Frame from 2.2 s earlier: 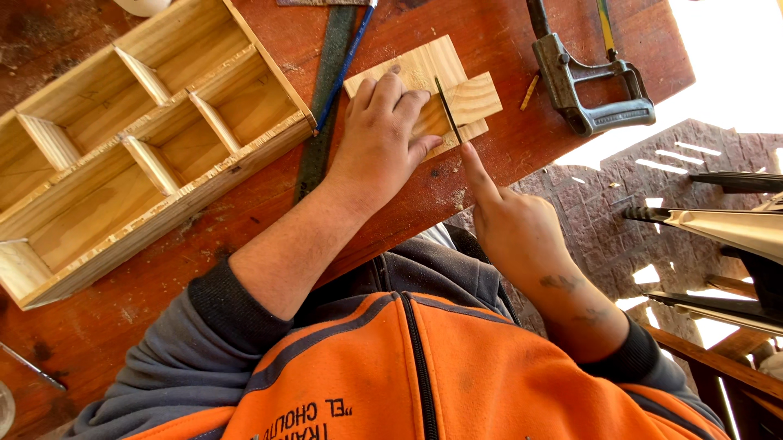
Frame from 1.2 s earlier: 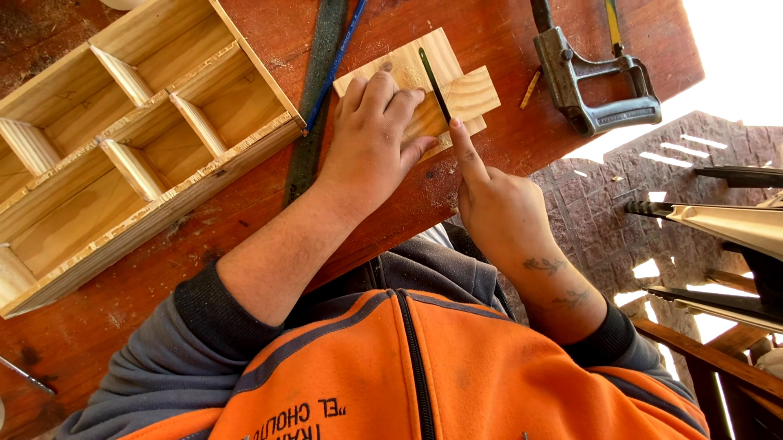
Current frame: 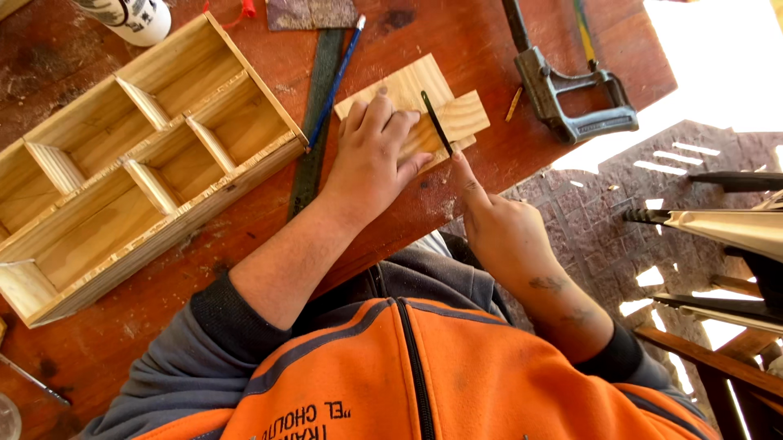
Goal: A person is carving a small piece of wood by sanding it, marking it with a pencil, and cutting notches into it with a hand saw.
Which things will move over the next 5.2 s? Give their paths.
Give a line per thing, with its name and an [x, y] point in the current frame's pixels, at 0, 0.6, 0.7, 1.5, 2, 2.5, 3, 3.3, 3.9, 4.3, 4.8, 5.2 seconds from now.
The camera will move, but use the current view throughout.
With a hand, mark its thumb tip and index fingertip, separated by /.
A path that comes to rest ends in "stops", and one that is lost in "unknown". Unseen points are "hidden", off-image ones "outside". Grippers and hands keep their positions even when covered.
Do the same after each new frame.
thin dark hacksaw blade: [445, 141] [445, 146] [443, 139] [434, 124] [450, 160] [450, 129] [491, 124] [467, 148] [485, 186] [476, 153] [455, 130] [465, 136]
small narrow pine strip: [434, 127] [433, 127] [431, 126] [431, 128] [436, 132] [443, 137] [427, 117] [425, 129] [439, 155] [451, 197] [459, 171] [458, 169]
wide flat pine board: [404, 108] [404, 108] [404, 108] [404, 108] [404, 108] [404, 108] [404, 108] [404, 108] [414, 124] [426, 148] [424, 140] [424, 140]
left hand: [430, 158]/[415, 116] [429, 158]/[411, 119] [428, 157]/[411, 120] [423, 160]/[412, 121] [433, 163]/[415, 129] [437, 166]/[424, 130] [411, 131]/[432, 112] [425, 164]/[414, 119] [425, 193]/[426, 146] [441, 228]/[444, 183] [459, 203]/[445, 159] [459, 203]/[444, 159]
right hand: [473, 205]/[455, 155] [472, 216]/[454, 162] [463, 206]/[449, 154] [459, 193]/[443, 138] [483, 231]/[458, 175] [471, 193]/[458, 138] [492, 177]/[508, 114] [475, 198]/[472, 152] [491, 251]/[473, 230] [499, 245]/[504, 197] [484, 212]/[478, 173] [484, 223]/[484, 179]

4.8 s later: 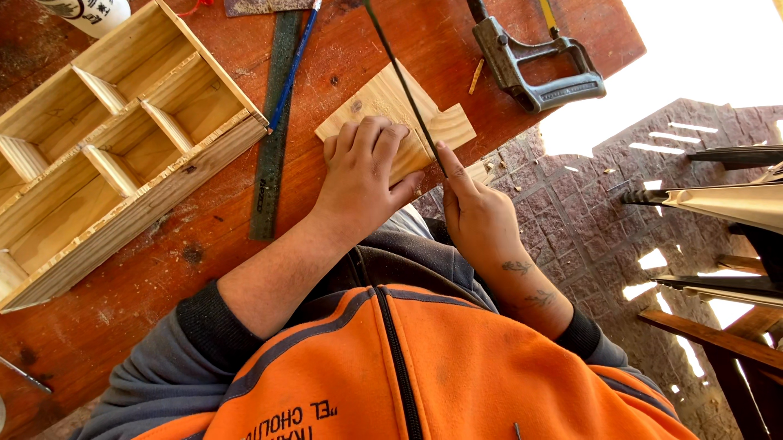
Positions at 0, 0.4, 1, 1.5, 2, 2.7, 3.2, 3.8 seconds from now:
right hand: [450, 185]/[439, 146] [450, 196]/[445, 150] [438, 174]/[428, 137] [463, 213]/[448, 186] [454, 189]/[440, 159] [446, 186]/[430, 158] [453, 191]/[436, 162] [450, 184]/[433, 155]

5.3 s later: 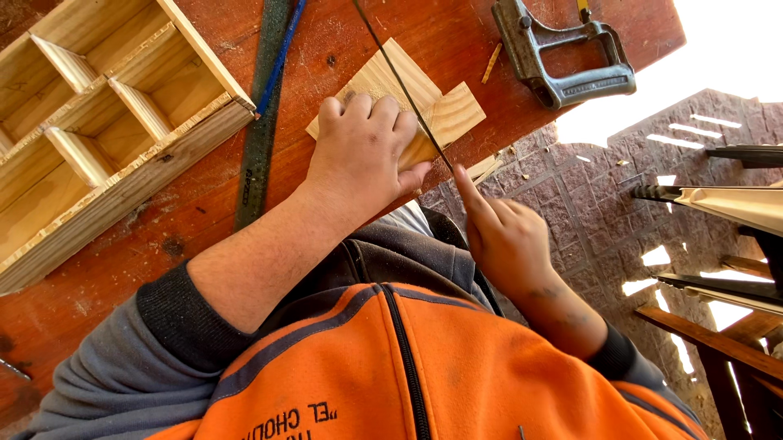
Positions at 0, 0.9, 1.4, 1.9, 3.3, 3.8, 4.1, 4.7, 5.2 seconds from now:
small narrow pine strip: [423, 132] [426, 129] [428, 129] [428, 131] [434, 138] [436, 141] [434, 141] [438, 141] [444, 140]
left hand: [430, 168]/[396, 136] [433, 170]/[396, 138] [431, 167]/[396, 135] [431, 171]/[396, 138] [435, 177]/[404, 143] [435, 175]/[404, 141] [435, 179]/[406, 145] [439, 179]/[404, 146] [442, 182]/[411, 147]
right hand: [475, 207]/[455, 175] [466, 192]/[447, 159] [471, 193]/[449, 159] [477, 204]/[455, 170] [468, 191]/[447, 159] [471, 200]/[452, 167] [463, 188]/[444, 154] [476, 204]/[458, 171] [467, 188]/[448, 155]

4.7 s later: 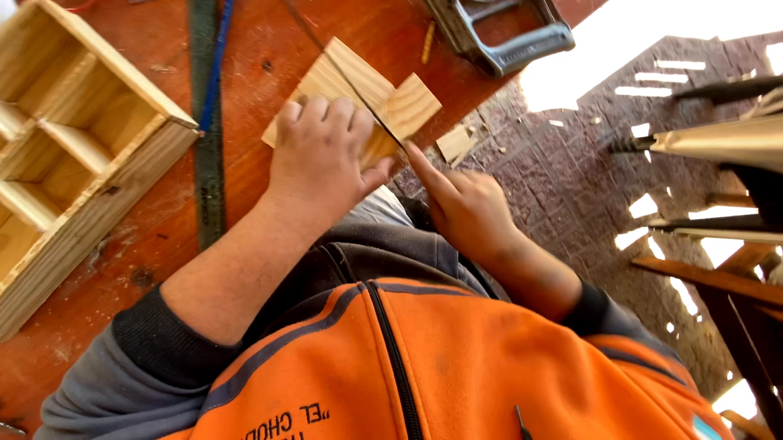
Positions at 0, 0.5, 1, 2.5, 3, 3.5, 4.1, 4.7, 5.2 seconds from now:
thin dark hacksaw blade: [352, 86] [347, 82] [357, 96] [400, 54] [379, 61] [386, 54] [386, 62] [329, 58] [347, 74]
small narrow pine strip: [384, 127] [390, 125] [392, 130] [375, 116] [345, 106] [338, 144] [333, 146] [363, 103] [376, 115]
left hand: [393, 165]/[352, 137] [397, 167]/[359, 137] [396, 165]/[358, 128] [361, 142]/[343, 122] [338, 134]/[319, 127] [320, 125]/[345, 98] [290, 133]/[314, 92] [365, 152]/[325, 102] [377, 155]/[346, 110]
right hand: [435, 184]/[409, 153] [422, 169]/[395, 139] [438, 192]/[421, 160] [464, 182]/[451, 139] [442, 186]/[431, 145] [443, 183]/[433, 136] [440, 185]/[428, 140] [412, 182]/[388, 144] [430, 188]/[402, 154]

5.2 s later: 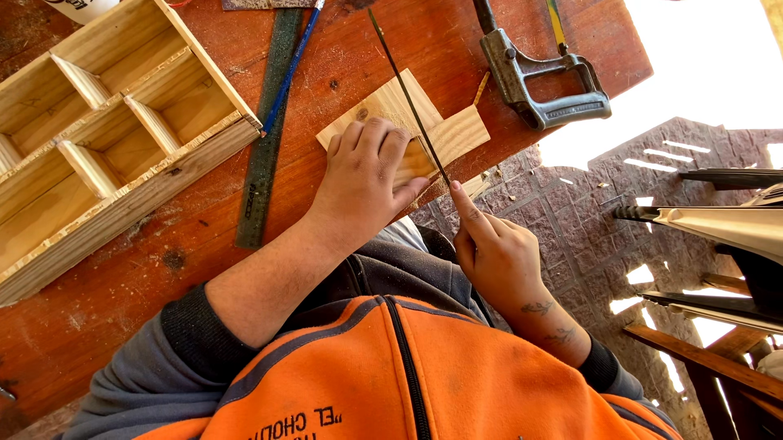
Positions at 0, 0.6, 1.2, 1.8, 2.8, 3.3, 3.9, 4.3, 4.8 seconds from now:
thin dark hacksaw blade: [414, 108] [412, 110] [401, 94] [410, 103] [410, 98] [415, 92] [429, 101] [423, 106] [418, 101]
small narrow pine strip: [431, 148] [432, 147] [431, 144] [434, 147] [441, 150] [445, 153] [451, 163] [447, 152] [450, 158]
wide flat pine board: [388, 127] [388, 127] [388, 127] [388, 127] [388, 127] [401, 138] [398, 131] stops
left hand: [422, 184]/[406, 139] [422, 184]/[395, 147] [422, 180]/[394, 146] [428, 183]/[398, 148] [435, 192]/[406, 158] [440, 198]/[411, 160] [439, 207]/[415, 167] [437, 194]/[410, 153] [437, 200]/[416, 156]
right hand: [469, 222]/[450, 187] [466, 226]/[448, 189] [458, 211]/[439, 172] [466, 220]/[447, 182] [464, 208]/[447, 175] [464, 205]/[452, 170] [469, 216]/[461, 182] [474, 225]/[461, 189] [475, 222]/[458, 189]

